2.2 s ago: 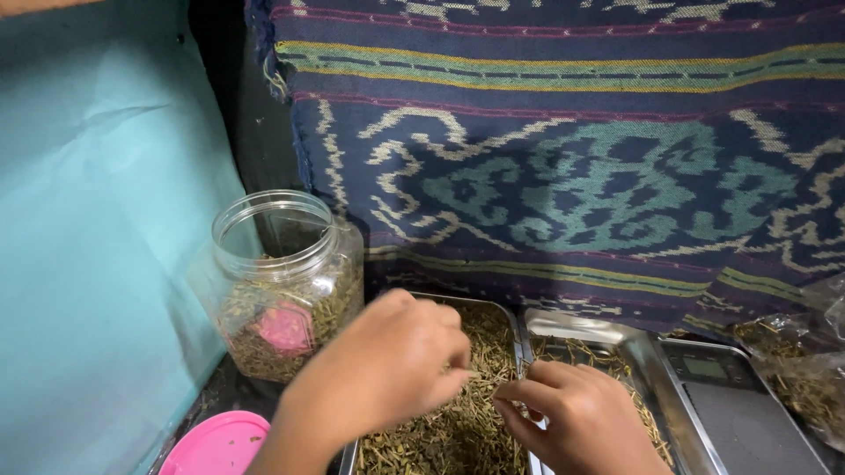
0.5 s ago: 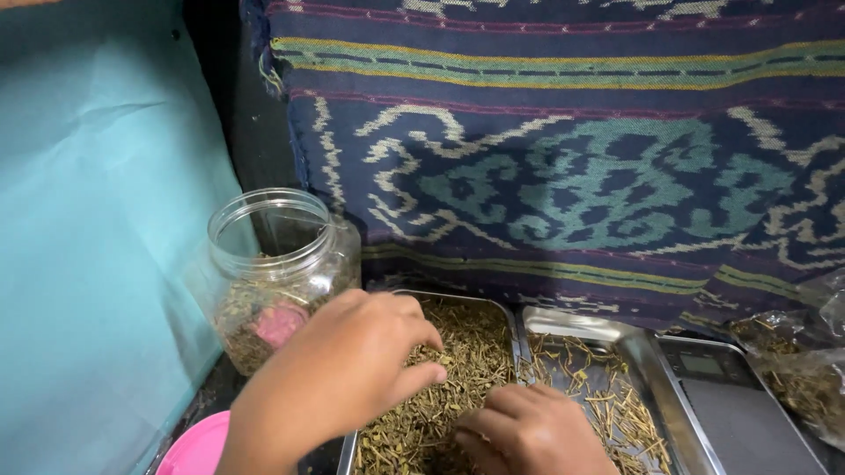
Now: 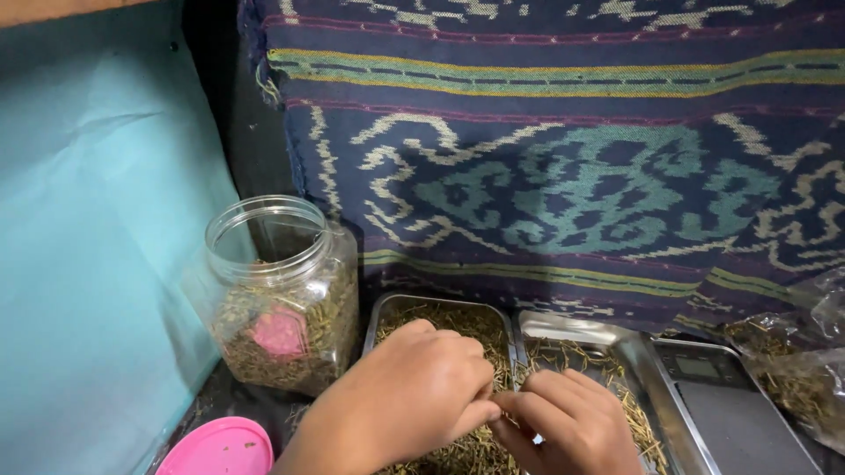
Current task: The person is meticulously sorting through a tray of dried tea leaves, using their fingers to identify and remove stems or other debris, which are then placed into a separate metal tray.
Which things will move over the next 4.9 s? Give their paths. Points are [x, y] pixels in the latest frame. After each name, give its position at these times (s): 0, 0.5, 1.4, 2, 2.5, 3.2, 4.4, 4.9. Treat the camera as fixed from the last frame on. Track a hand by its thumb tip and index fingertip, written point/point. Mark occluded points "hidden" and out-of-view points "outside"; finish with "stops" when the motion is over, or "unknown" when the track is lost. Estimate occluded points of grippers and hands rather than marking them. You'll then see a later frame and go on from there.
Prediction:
left hand: [494, 412]/[462, 404] [484, 397]/[458, 392] [269, 220]/[248, 183] [423, 381]/[427, 306] [437, 394]/[444, 318] [438, 402]/[449, 326] [479, 420]/[463, 407] [481, 406]/[467, 392]
right hand: [488, 410]/[506, 405] [486, 402]/[493, 388] [524, 437]/[503, 431] [501, 429]/[514, 438] [523, 415]/[527, 416] [508, 422]/[503, 390] [476, 416]/[495, 413] [469, 419]/[490, 400]

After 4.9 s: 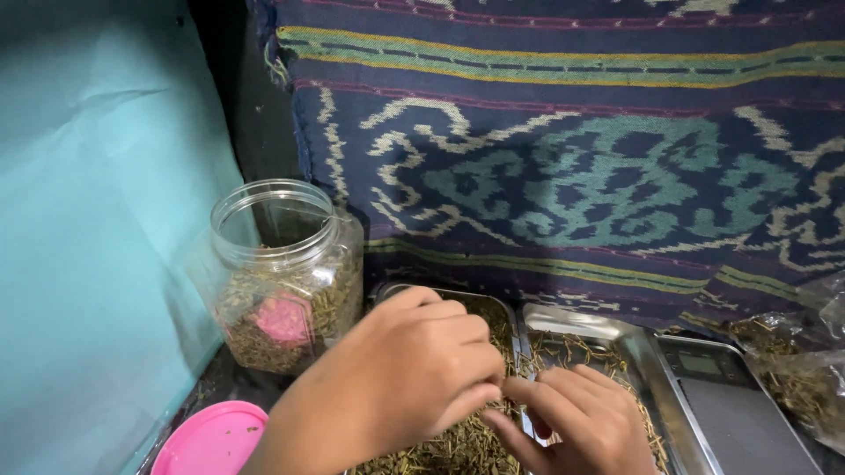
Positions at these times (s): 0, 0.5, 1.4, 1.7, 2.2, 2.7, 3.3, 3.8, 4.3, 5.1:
left hand: [492, 398]/[478, 385] [472, 392]/[476, 365] [426, 344]/[429, 361] [462, 335]/[459, 344] [485, 337]/[482, 339] [485, 339]/[470, 348] [300, 204]/[306, 209] [441, 354]/[448, 314] [437, 356]/[433, 318] [439, 358]/[444, 307]
right hand: [480, 411]/[501, 393] [576, 370]/[585, 343] [548, 396]/[554, 366] [549, 395]/[550, 366] [546, 391]/[551, 362] [544, 392]/[546, 364] [535, 408]/[538, 365] [469, 464]/[472, 437] [464, 455]/[465, 427] [452, 466]/[459, 447]

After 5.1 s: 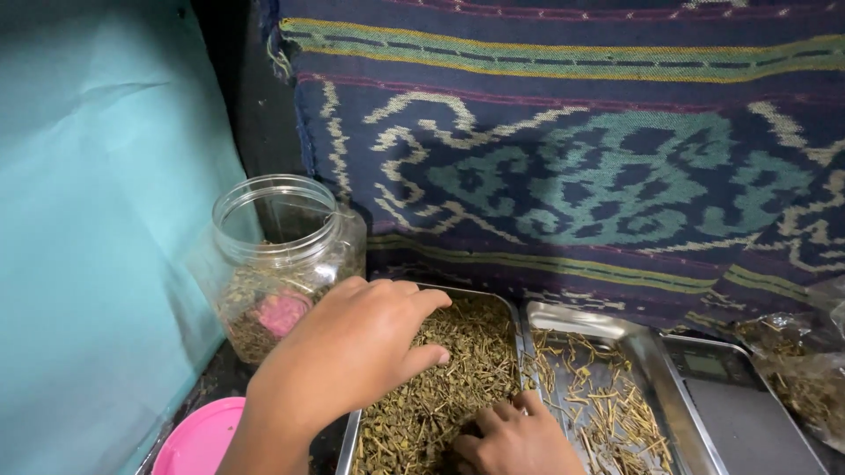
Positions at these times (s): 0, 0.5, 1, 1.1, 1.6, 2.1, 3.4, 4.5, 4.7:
thin dried tea sprig: hidden hidden hidden [495, 435] [492, 403] [493, 400] [500, 386] [284, 207] hidden
left hand: [441, 357]/[446, 305] [442, 358]/[445, 308] [442, 361]/[456, 307] [448, 363]/[455, 339] [484, 409]/[481, 398] [478, 395]/[469, 395] [488, 397]/[468, 389] [259, 213]/[259, 228] [271, 218]/[276, 225]
right hand: [453, 464]/[461, 445] [422, 472]/[428, 467] [452, 446]/[457, 427] [465, 427]/[464, 413] [496, 412]/[494, 407] [496, 410]/[494, 410] [504, 406]/[485, 379] [503, 392]/[502, 370] [481, 410]/[488, 386]

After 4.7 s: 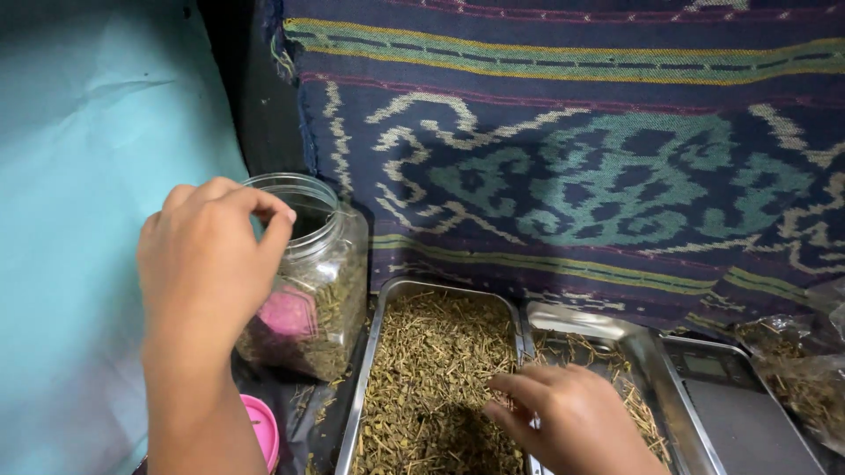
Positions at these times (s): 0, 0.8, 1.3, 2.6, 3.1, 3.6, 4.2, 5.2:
small dried tea leaf: hidden hidden [489, 393] [337, 212] hidden hidden hidden hidden
dried tea leaf fragment: hidden hidden hidden hidden hidden [486, 403] [510, 400] [481, 372]
left hand: [277, 216]/[282, 224] [452, 344]/[453, 304] [493, 413]/[466, 390] [316, 214]/[314, 228] [412, 283]/[419, 218] [480, 401]/[464, 384] [515, 411]/[487, 397] [475, 374]/[456, 374]
right hand: [483, 409]/[490, 386] [472, 421]/[477, 416] [498, 403]/[493, 391] [480, 461]/[470, 401] [486, 454]/[490, 447] [492, 407]/[476, 406] [512, 402]/[512, 421] [522, 405]/[484, 371]

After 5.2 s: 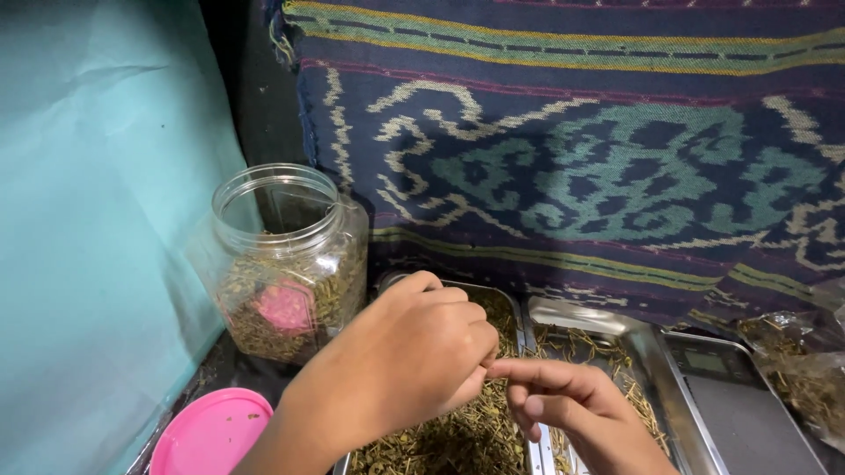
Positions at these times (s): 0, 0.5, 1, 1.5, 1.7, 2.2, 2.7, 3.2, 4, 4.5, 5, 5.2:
long pale tea stem: hidden hidden hidden hidden hidden hidden hidden [471, 428] [500, 383] [502, 371] [494, 373] [496, 377]
left hand: [479, 370]/[460, 370] [445, 322]/[445, 321] [297, 194]/[304, 205] [395, 232]/[385, 211] [440, 318]/[440, 287] [445, 326]/[442, 293] [444, 327]/[441, 295] [447, 331]/[441, 296] [474, 414]/[465, 392] [489, 398]/[438, 393] [476, 375]/[444, 380] [480, 380]/[441, 389]
right hand: [526, 401]/[488, 366] [474, 439]/[473, 402] [478, 464]/[493, 454] [466, 464]/[476, 451] [469, 443]/[471, 431] [525, 438]/[534, 440] [478, 451]/[498, 436] [467, 437]/[474, 421] [493, 396]/[487, 399] [505, 379]/[491, 394] [504, 378]/[483, 365] [503, 386]/[483, 373]

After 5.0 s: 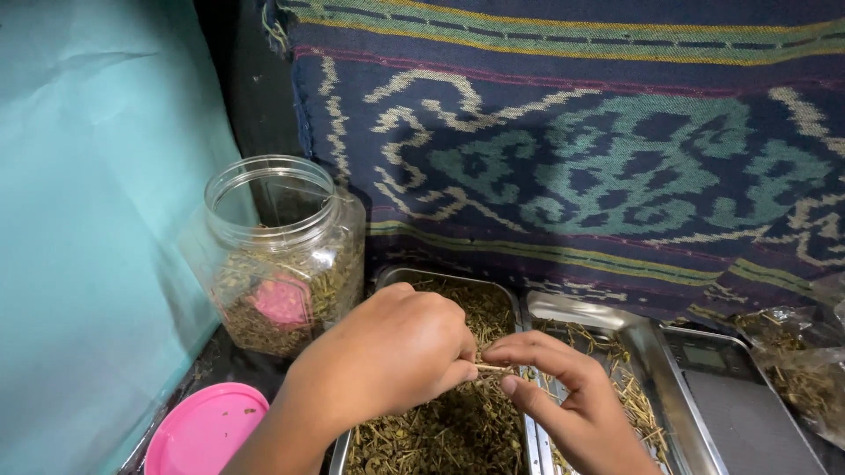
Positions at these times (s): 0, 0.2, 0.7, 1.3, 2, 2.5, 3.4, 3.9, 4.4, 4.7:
long pale tea stem: [491, 368] [493, 372] [492, 369] [553, 334] hidden hidden hidden hidden hidden hidden
left hand: [473, 370]/[440, 376] [477, 375]/[437, 384] [477, 367]/[447, 381] [470, 369]/[452, 376] [474, 375]/[468, 346] [472, 375]/[472, 339] [476, 375]/[479, 330] [475, 381]/[472, 334] [480, 386]/[451, 366] [483, 395]/[429, 392]
right hand: [501, 373]/[480, 360] [500, 381]/[480, 368] [500, 377]/[493, 371] [569, 353]/[572, 337] [486, 431]/[482, 399] [460, 424]/[473, 430] [498, 416]/[510, 409] [509, 422]/[517, 424] [487, 408]/[495, 409] [490, 400]/[493, 396]

